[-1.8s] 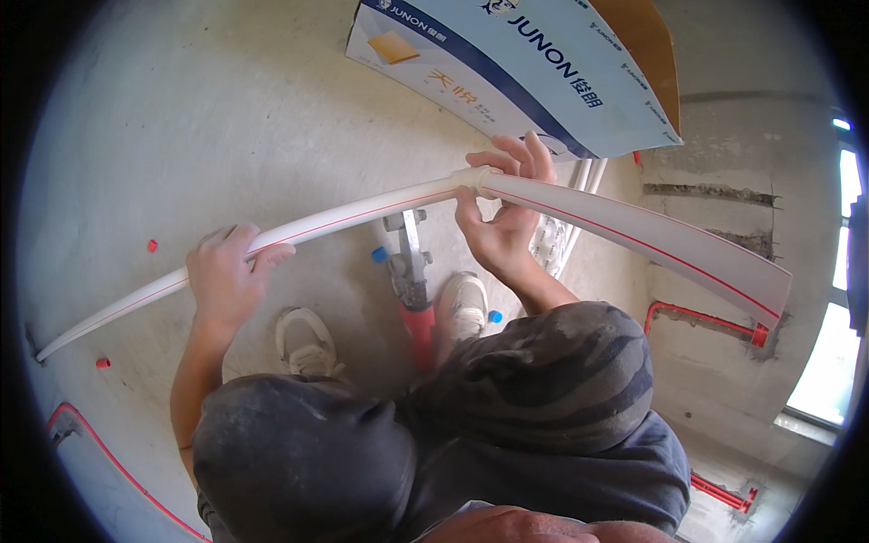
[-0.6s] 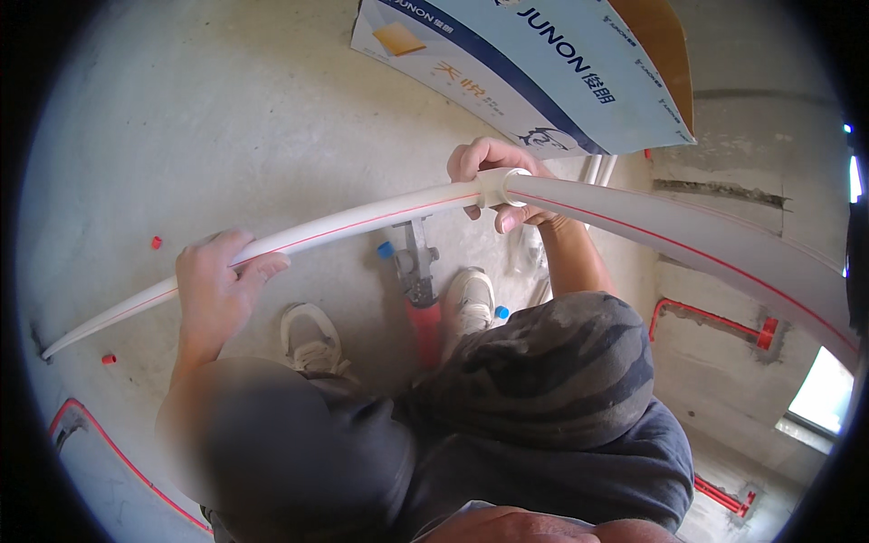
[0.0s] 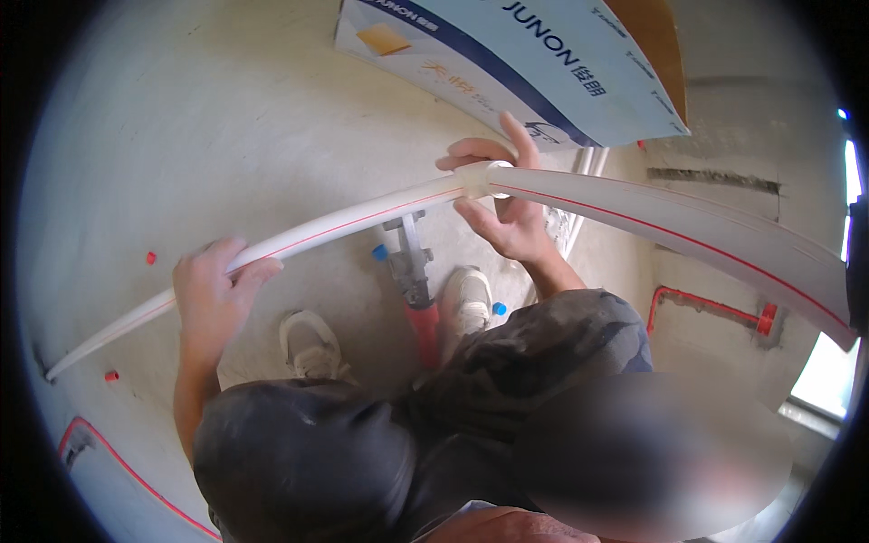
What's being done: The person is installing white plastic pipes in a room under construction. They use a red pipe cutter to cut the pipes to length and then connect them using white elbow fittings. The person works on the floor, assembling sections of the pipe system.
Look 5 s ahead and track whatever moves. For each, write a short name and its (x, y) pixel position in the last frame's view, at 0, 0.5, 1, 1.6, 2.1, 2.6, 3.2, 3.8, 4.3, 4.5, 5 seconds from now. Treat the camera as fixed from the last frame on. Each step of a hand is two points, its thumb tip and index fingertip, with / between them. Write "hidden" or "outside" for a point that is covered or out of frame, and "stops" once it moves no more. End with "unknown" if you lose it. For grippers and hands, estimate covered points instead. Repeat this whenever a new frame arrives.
long white pipe with elbow: (292, 242) (265, 239) (211, 218) (431, 89) (545, 121) (545, 118) (535, 110) (550, 146) (539, 149) (541, 159) (443, 158)
bunch of joined white pipes: (584, 166) (584, 166) (584, 166) (583, 254) (611, 257) (653, 320) (624, 409) (583, 431) (608, 397) stops
clear plastic bag of fittings: (558, 224) (558, 224) (558, 224) (558, 224) (558, 224) (558, 224) (558, 224) (558, 224) (558, 224) (558, 224) (554, 252)
left hand: (268, 265)/(236, 272) (261, 257)/(234, 251) (193, 245)/(175, 243) (378, 121)/(328, 126) (489, 124)/(459, 121) (477, 132)/(459, 126) (460, 128)/(444, 122) (486, 153)/(470, 148) (480, 159)/(455, 153) (480, 163)/(463, 159) (390, 175)/(364, 171)
right hand: (459, 207)/(497, 117) (470, 369)/(455, 330) (503, 297)/(511, 269) (558, 205)/(571, 206) (574, 232)/(582, 227) (595, 332)/(598, 319) (568, 427)/(569, 412) (517, 461)/(520, 454) (563, 399)/(569, 398) (560, 276)/(578, 259) (562, 237)/(563, 223)

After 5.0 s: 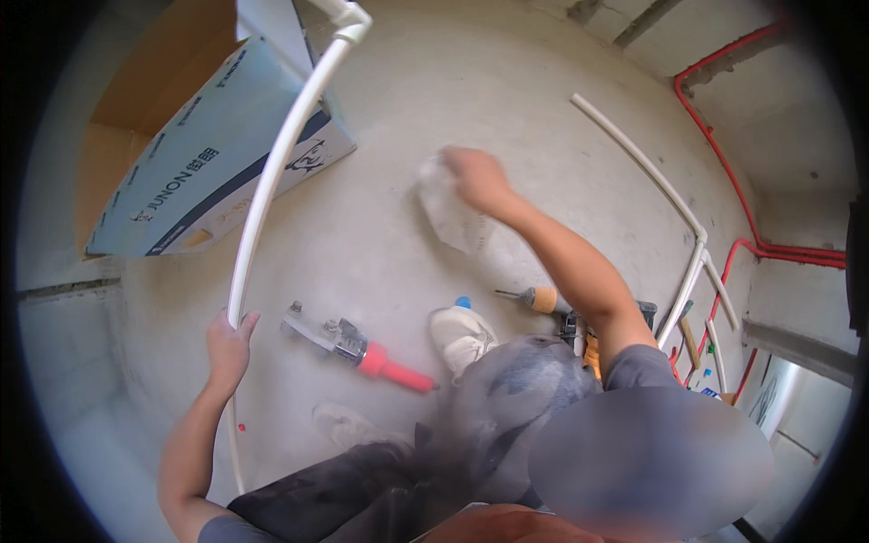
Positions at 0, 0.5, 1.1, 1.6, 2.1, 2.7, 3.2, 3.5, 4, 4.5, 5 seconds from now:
long white pipe with elbow: (238, 296) (247, 265) (245, 257) (267, 255) (382, 148) (378, 168) (319, 274) (319, 274) (328, 260) (368, 243) (365, 243)
clear plastic bag of fittings: (455, 204) (633, 250) stops
red-handled pipe welding tool: (358, 352) (358, 352) (364, 349) (386, 321) (486, 232) (474, 227) stops
left hand: (253, 313)/(241, 326) (262, 276)/(250, 277) (269, 254)/(250, 260) (283, 262)/(266, 265) (383, 167)/(367, 164) (385, 185)/(371, 171) (317, 303)/(320, 291) (330, 350)/(336, 333) (318, 303)/(309, 286) (327, 311)/(325, 300) (334, 320)/(331, 332)
right hand: (460, 175)/(449, 162) (660, 226)/(663, 219) (403, 378)/(408, 357) (408, 360)/(408, 349) (456, 272)/(459, 269) (459, 269)/(462, 270) (456, 261)/(456, 267) (452, 266)/(453, 268) (464, 295)/(466, 292) (376, 186)/(391, 192) (414, 138)/(413, 139)

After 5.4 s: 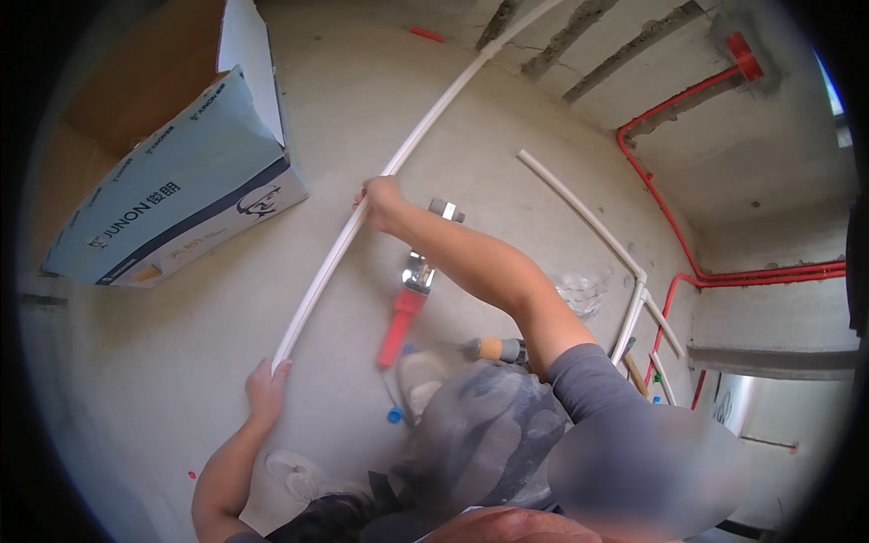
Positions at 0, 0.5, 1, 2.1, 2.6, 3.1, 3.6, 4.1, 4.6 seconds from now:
long white pipe with elbow: (310, 299) (312, 298) (317, 294) (315, 282) (329, 250) (314, 273) (292, 315) (241, 429) (245, 442)
left hand: (285, 364)/(277, 374) (293, 353)/(285, 365) (303, 337)/(294, 351) (309, 318)/(297, 321) (307, 314)/(294, 309) (306, 312)/(297, 305) (289, 354)/(274, 341) (233, 495)/(224, 482) (243, 499)/(232, 490)
right hand: (366, 185)/(364, 183) (369, 174)/(370, 173) (370, 159)/(376, 167) (353, 169)/(383, 164) (327, 324)/(309, 279) (333, 345)/(313, 312) (362, 366)/(338, 344) (310, 345)/(282, 341) (307, 322)/(289, 317)

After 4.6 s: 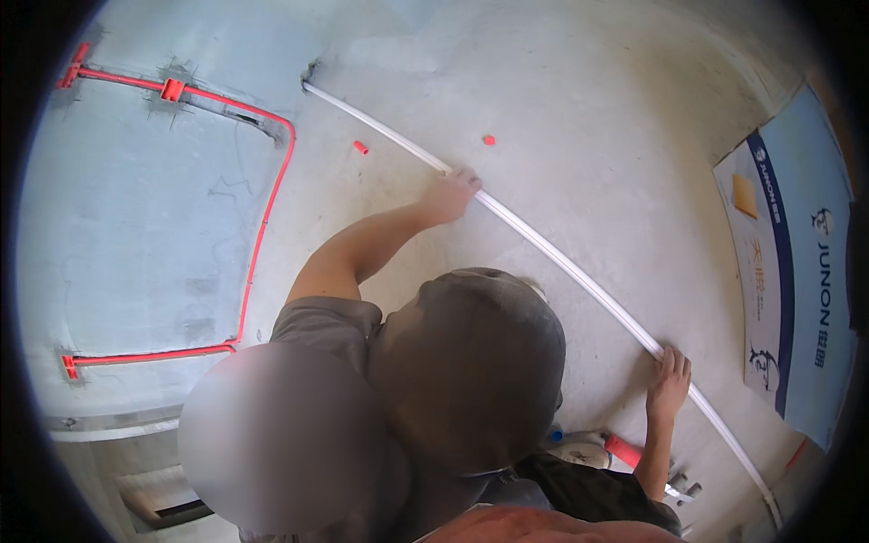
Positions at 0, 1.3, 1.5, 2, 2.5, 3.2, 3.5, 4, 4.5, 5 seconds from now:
long white pipe with elbow: (570, 269) (569, 281) (559, 283) (530, 303) (528, 307) (535, 336) (522, 328) (525, 338) (567, 330) (610, 299)
left hand: (466, 199)/(478, 187) (468, 189)/(472, 177) (451, 180)/(454, 167) (440, 174)/(453, 164) (447, 192)/(469, 182) (454, 187)/(464, 180) (460, 191)/(469, 180) (459, 196)/(460, 187) (464, 196)/(477, 183) (494, 207)/(508, 191)
right hand: (660, 367)/(670, 349) (669, 368)/(678, 355) (669, 369)/(678, 357) (670, 380)/(677, 372) (669, 388)/(678, 375) (666, 392)/(676, 379) (675, 400)/(683, 385) (678, 403)/(685, 391) (657, 371)/(668, 366) (674, 392)/(688, 386)

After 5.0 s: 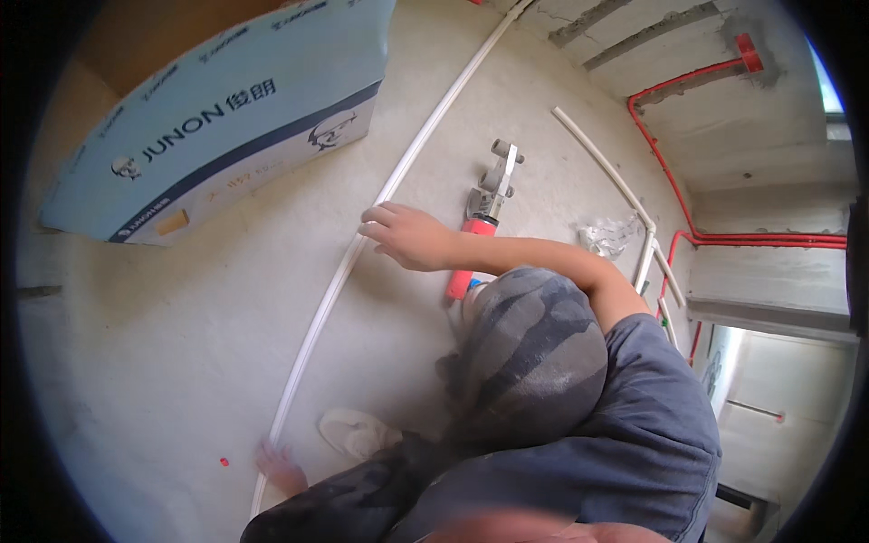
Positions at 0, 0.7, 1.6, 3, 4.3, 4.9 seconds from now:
long white pipe with elbow: (334, 288) (314, 325) (280, 444) stops
left hand: (281, 448)/(263, 440) (275, 417)/(265, 418) outside unknown
right hand: (380, 251)/(369, 235) (679, 348)/(599, 357) (777, 265)/(756, 250) unknown

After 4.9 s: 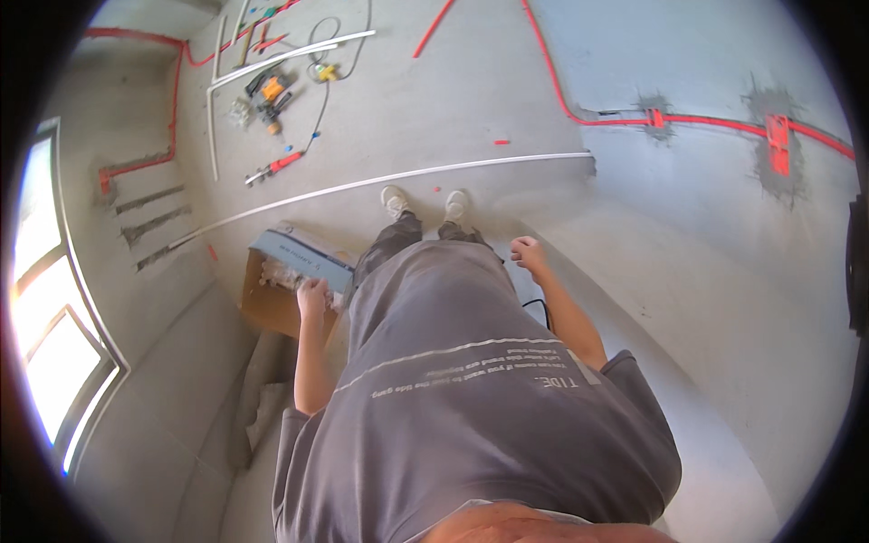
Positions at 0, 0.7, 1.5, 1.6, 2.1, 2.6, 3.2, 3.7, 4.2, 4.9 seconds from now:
left hand: (325, 279)/(326, 283) (308, 275)/(310, 279) (350, 294)/(351, 299) (357, 292)/(358, 296) (363, 298)/(363, 301) (333, 289)/(336, 293) (328, 268)/(329, 271) (357, 278)/(349, 279) (320, 127)/(317, 135) (351, 23)/(346, 31)
right hand: (513, 244)/(511, 243) (496, 254)/(497, 254) (520, 199)/(519, 201) (523, 194)/(522, 197) (518, 195)/(518, 198) (504, 238)/(504, 238) (516, 256)/(513, 257) (531, 248)/(526, 249) (520, 200)/(515, 205) (549, 40)/(547, 46)

